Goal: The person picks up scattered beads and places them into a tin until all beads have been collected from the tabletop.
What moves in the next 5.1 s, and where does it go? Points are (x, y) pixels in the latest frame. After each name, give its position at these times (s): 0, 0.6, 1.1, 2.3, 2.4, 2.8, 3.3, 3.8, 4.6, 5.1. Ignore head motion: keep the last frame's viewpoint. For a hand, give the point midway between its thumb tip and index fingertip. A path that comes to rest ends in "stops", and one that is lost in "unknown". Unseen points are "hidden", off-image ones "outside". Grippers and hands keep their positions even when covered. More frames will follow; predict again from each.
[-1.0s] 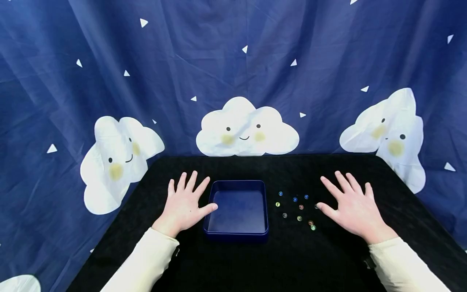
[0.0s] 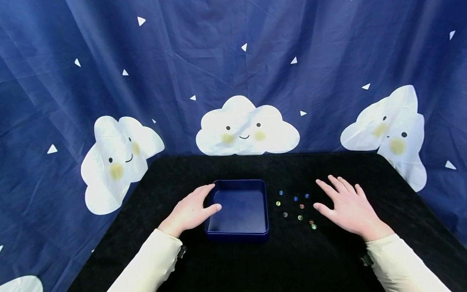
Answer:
dark teal glass bead: (317, 205) (317, 205) (316, 204) (297, 196) (292, 195) (269, 193) (259, 199) (222, 195) stops
right hand: (316, 194) (319, 199) (316, 206) (297, 198) (292, 198) (271, 195) (262, 200) (266, 199) (304, 192) (307, 197)

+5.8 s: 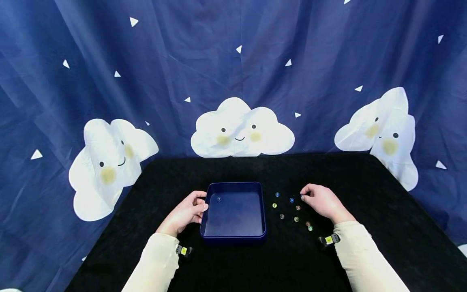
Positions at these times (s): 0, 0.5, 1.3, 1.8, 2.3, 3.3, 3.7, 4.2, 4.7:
blue glass bead: (302, 196) (296, 189) (278, 195) (267, 202) (262, 207) (261, 211) (261, 212) (219, 198) (219, 198)
right hand: (302, 197) (294, 192) (276, 197) (265, 203) (260, 208) (259, 210) (258, 211) (261, 209) (282, 193)

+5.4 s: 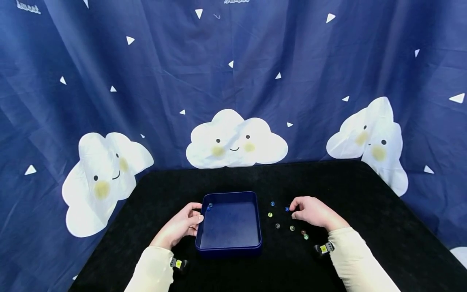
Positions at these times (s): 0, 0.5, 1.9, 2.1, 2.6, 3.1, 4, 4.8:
red glass bead: (294, 213) (294, 213) (269, 204) (262, 211) (251, 208) (214, 207) stops
right hand: (292, 215) (293, 219) (266, 207) (261, 214) (249, 211) (273, 196) (286, 209) (286, 210)

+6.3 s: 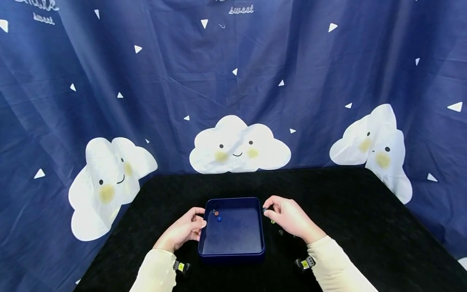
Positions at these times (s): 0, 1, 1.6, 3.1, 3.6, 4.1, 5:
blue glass bead: (265, 209) (226, 218) stops
light blue glass bead: (275, 209) (275, 209) (275, 209) (277, 210) (267, 210) (259, 216) (229, 216)
right hand: (264, 212) (269, 207) (278, 208) (277, 212) (265, 212) (258, 218) (258, 218)

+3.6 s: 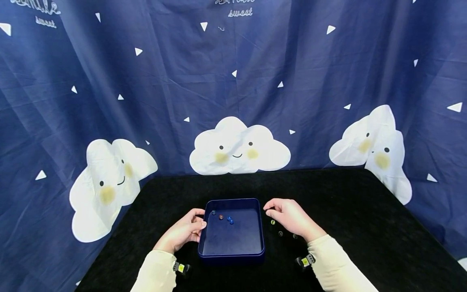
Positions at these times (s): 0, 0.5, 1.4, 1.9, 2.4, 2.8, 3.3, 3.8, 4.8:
light blue glass bead: (266, 211) (259, 217) (226, 218) stops
yellow-green glass bead: (273, 221) (273, 221) (273, 221) (273, 221) (273, 221) (273, 221) (273, 221) (274, 224) (261, 213)
right hand: (265, 213) (257, 219) (257, 219) (267, 213) (274, 217) (274, 220) (273, 225) (274, 225) (259, 216)

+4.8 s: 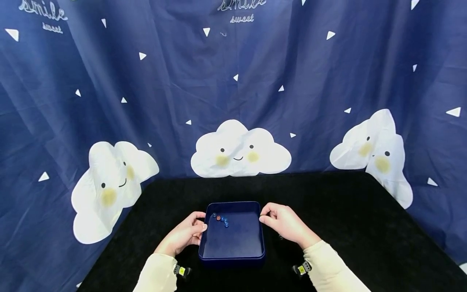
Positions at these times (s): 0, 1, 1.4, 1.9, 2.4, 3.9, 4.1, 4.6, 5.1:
yellow-green glass bead: (262, 216) (257, 219) (258, 218) (217, 215) stops
smoky grey glass bead: (281, 236) (281, 236) (281, 236) (281, 236) (281, 236) (266, 212) (263, 215) (259, 220) (257, 222)
right hand: (260, 219) (255, 222) (256, 220) (276, 210) (279, 224) (266, 213) (261, 216) (258, 222) (255, 224)

